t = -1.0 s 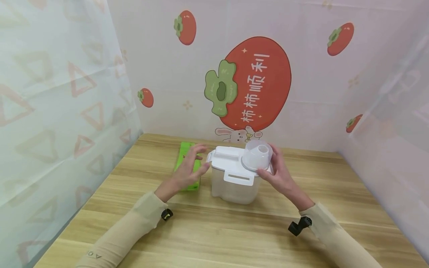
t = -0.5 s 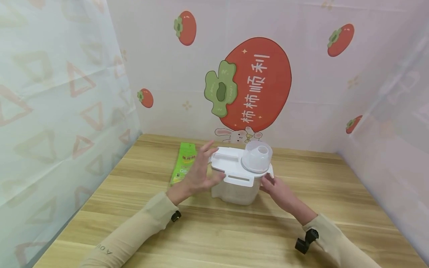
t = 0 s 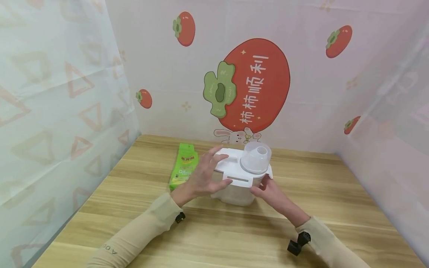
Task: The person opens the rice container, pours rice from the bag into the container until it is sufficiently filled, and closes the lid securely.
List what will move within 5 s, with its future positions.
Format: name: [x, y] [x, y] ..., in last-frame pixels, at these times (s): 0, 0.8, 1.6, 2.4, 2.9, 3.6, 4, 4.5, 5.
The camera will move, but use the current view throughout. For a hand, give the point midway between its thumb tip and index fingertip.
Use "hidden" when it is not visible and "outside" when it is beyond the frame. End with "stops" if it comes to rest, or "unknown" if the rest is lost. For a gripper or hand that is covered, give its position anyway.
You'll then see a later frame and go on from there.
left hand: [230, 170] [231, 174] [231, 175] [229, 175] [226, 174] [223, 163] [221, 162] [231, 172] [233, 173]
right hand: [251, 176] [250, 175] [251, 175] [250, 175] [262, 165] [259, 166] [257, 168] [251, 172] [249, 173]

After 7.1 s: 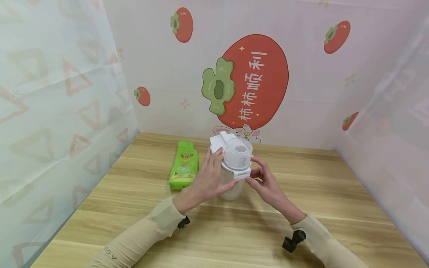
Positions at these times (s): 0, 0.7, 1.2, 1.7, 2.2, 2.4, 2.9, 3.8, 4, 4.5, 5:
left hand: [232, 168] [231, 168] [232, 169] [228, 161] [230, 163] [228, 162] [225, 160] [217, 150] [222, 154] stops
right hand: [249, 169] [250, 168] [256, 168] [251, 174] [244, 179] [250, 176] [255, 165] [255, 165] [255, 165] [254, 165] [251, 164]

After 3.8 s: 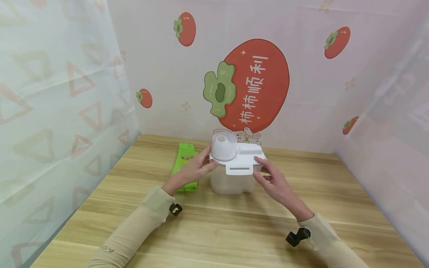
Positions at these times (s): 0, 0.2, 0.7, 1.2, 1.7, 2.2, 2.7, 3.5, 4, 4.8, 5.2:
left hand: [217, 152] [223, 156] [224, 157] [225, 157] [225, 156] [225, 156] [224, 157] [223, 159] [222, 153] [218, 152] [226, 158]
right hand: [255, 167] [255, 167] [254, 167] [252, 167] [252, 166] [252, 165] [255, 165] [263, 151] [263, 152] [252, 161] [250, 163]

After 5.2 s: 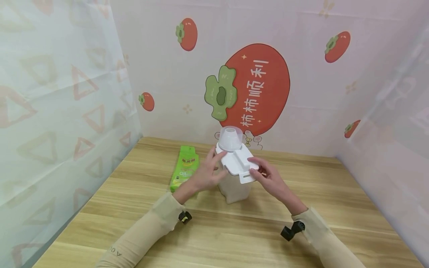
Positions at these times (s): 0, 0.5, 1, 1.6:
left hand: [227, 161] [234, 168] stops
right hand: [250, 166] [246, 172] stops

